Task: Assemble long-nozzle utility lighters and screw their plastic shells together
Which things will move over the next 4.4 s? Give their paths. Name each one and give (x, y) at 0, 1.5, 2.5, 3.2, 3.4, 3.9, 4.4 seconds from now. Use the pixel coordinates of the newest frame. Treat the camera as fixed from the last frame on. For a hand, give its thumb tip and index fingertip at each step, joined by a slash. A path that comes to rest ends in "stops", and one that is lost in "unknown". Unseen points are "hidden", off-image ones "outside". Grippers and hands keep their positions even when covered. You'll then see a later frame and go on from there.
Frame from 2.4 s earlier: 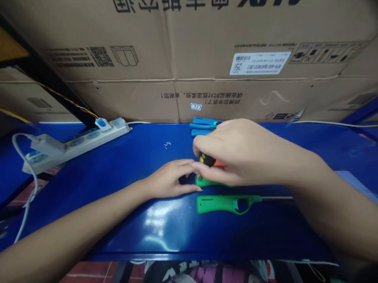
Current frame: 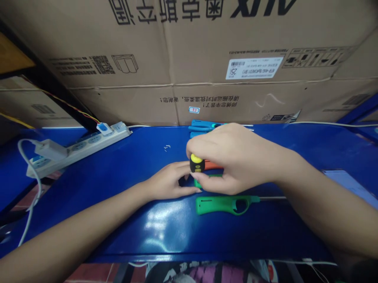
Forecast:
black and yellow screwdriver: (197, 164) (212, 134) (209, 136) (210, 136) (211, 135) (213, 135) (213, 137)
green utility lighter: (201, 182) (223, 181) (222, 183) (220, 185) stops
left hand: (200, 191)/(201, 178) (200, 181)/(195, 179) (203, 176)/(194, 180) (208, 174)/(197, 177) (191, 151)/(182, 162) (166, 137)/(158, 147) (188, 155)/(185, 155)
right hand: (202, 173)/(200, 167) (208, 139)/(214, 138) (206, 143)/(211, 139) (206, 143)/(211, 140) (206, 143)/(210, 140) (207, 141)/(214, 139) (208, 143)/(216, 142)

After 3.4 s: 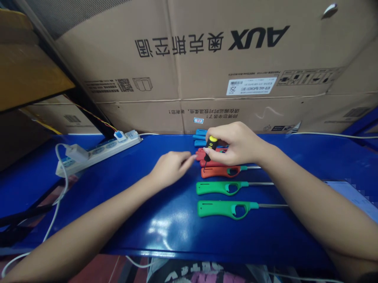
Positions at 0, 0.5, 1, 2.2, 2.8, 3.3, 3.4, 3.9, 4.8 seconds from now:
black and yellow screwdriver: (211, 144) (214, 144) (213, 146) (205, 150) (199, 158) (198, 153) (198, 153) (198, 160) (201, 154)
orange utility lighter: (221, 171) (221, 171) (221, 171) (217, 173) (208, 169) (215, 177) (215, 178) (212, 175) (212, 176)
left hand: (195, 158)/(186, 167) (173, 145)/(165, 154) (192, 161)/(189, 161) (205, 181)/(208, 170) (205, 182)/(207, 175) stops
right hand: (207, 151)/(211, 148) (208, 149)/(215, 148) (209, 151)/(216, 150) (197, 153)/(210, 151) (197, 165)/(196, 159) (191, 157)/(201, 157) (193, 155)/(198, 156) (193, 154)/(194, 154) (195, 157)/(196, 155)

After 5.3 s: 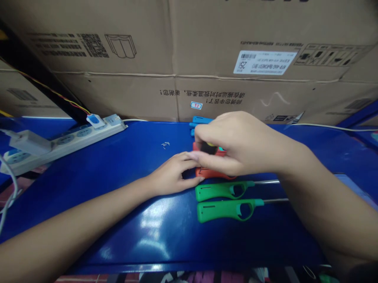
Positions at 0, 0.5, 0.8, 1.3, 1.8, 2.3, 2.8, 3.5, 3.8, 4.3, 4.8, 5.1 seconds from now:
orange utility lighter: (217, 174) (217, 174) (217, 174) (218, 174) (218, 173) (218, 173) (217, 174) (203, 173) (202, 174) (211, 174) (207, 174) (204, 173)
right hand: (198, 152)/(199, 149) (200, 152)/(201, 151) (204, 156)/(197, 151) (203, 153)/(201, 147) (200, 149)/(196, 143) (200, 150)/(196, 142) (201, 152)/(203, 148) (209, 159)/(197, 152) (205, 156)/(201, 151) (205, 153)/(198, 145) (205, 158)/(199, 149) (208, 161)/(191, 144)

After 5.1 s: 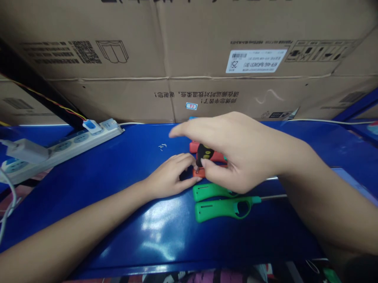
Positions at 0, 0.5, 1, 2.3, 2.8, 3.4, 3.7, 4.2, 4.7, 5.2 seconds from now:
black and yellow screwdriver: (204, 154) (250, 127) (241, 125) (210, 130) hidden (245, 139) (238, 146) (236, 151) stops
orange utility lighter: (200, 173) (223, 173) stops
red utility lighter: hidden (211, 146) (211, 146) (211, 146) (211, 146) (211, 146) (211, 145) (212, 151) (215, 156) (214, 151)
left hand: (201, 179)/(199, 170) (200, 173)/(198, 174) (202, 171)/(197, 172) (184, 153)/(183, 149) (201, 163)/(204, 151) (200, 168)/(204, 157) (197, 166)/(201, 151) (190, 157)/(196, 152) (196, 169)/(204, 154) (198, 165)/(206, 153)
right hand: (201, 161)/(184, 145) (226, 134)/(234, 139) (211, 131)/(219, 135) (197, 132)/(196, 129) (210, 118)/(215, 118) (235, 140)/(235, 135) (228, 148)/(228, 146) (231, 152)/(227, 151) (232, 149)/(229, 148) (233, 153)/(228, 148)

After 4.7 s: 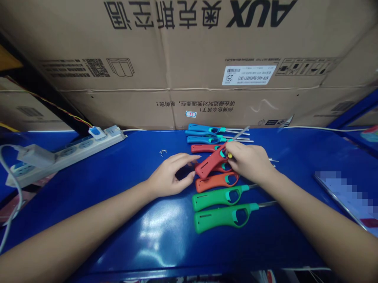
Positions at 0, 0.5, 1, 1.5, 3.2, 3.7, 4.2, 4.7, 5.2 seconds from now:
black and yellow screwdriver: (231, 156) (231, 155) (288, 125) (274, 141) (281, 150) stops
green utility lighter: (224, 217) (224, 217) (224, 217) (224, 217) (217, 255) outside (182, 264) (187, 231) (187, 222)
red utility lighter: (213, 162) (211, 157) (211, 155) (211, 156) (210, 151) stops
left hand: (194, 174)/(202, 159) (196, 170)/(204, 159) (195, 165)/(201, 152) (192, 162)/(200, 152) (205, 274)/(205, 268) outside (170, 277)/(184, 259) (199, 245)/(192, 239) (207, 239)/(193, 237)
right hand: (230, 156)/(226, 154) (230, 159)/(225, 154) (273, 126)/(276, 127) (268, 145)/(266, 142) (234, 264)/(244, 255) (251, 274)/(248, 272) (274, 240)/(276, 248) (274, 238)/(264, 232) (275, 233)/(250, 211)

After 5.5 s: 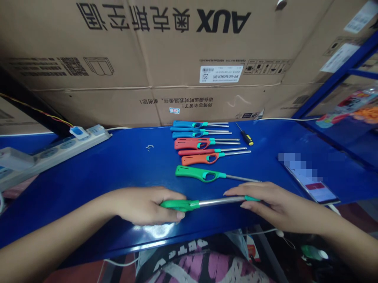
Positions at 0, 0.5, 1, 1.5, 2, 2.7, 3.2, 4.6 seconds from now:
green utility lighter: (172, 205) (174, 207) (180, 203) (179, 194) (179, 200) (167, 217) (181, 195) (200, 188)
left hand: (189, 219)/(178, 225) (191, 220)/(184, 226) (198, 211)/(189, 218) (193, 197)/(188, 200) (196, 205)/(187, 205) (188, 185)/(185, 210) (188, 209)/(196, 187) (199, 196)/(195, 189)
right hand: (242, 206)/(223, 195) (244, 190)/(243, 189) (242, 162)/(231, 173) (246, 143)/(236, 145) (245, 146)/(230, 148) (196, 173)/(189, 171) (232, 174)/(225, 170) (210, 192)/(213, 188)

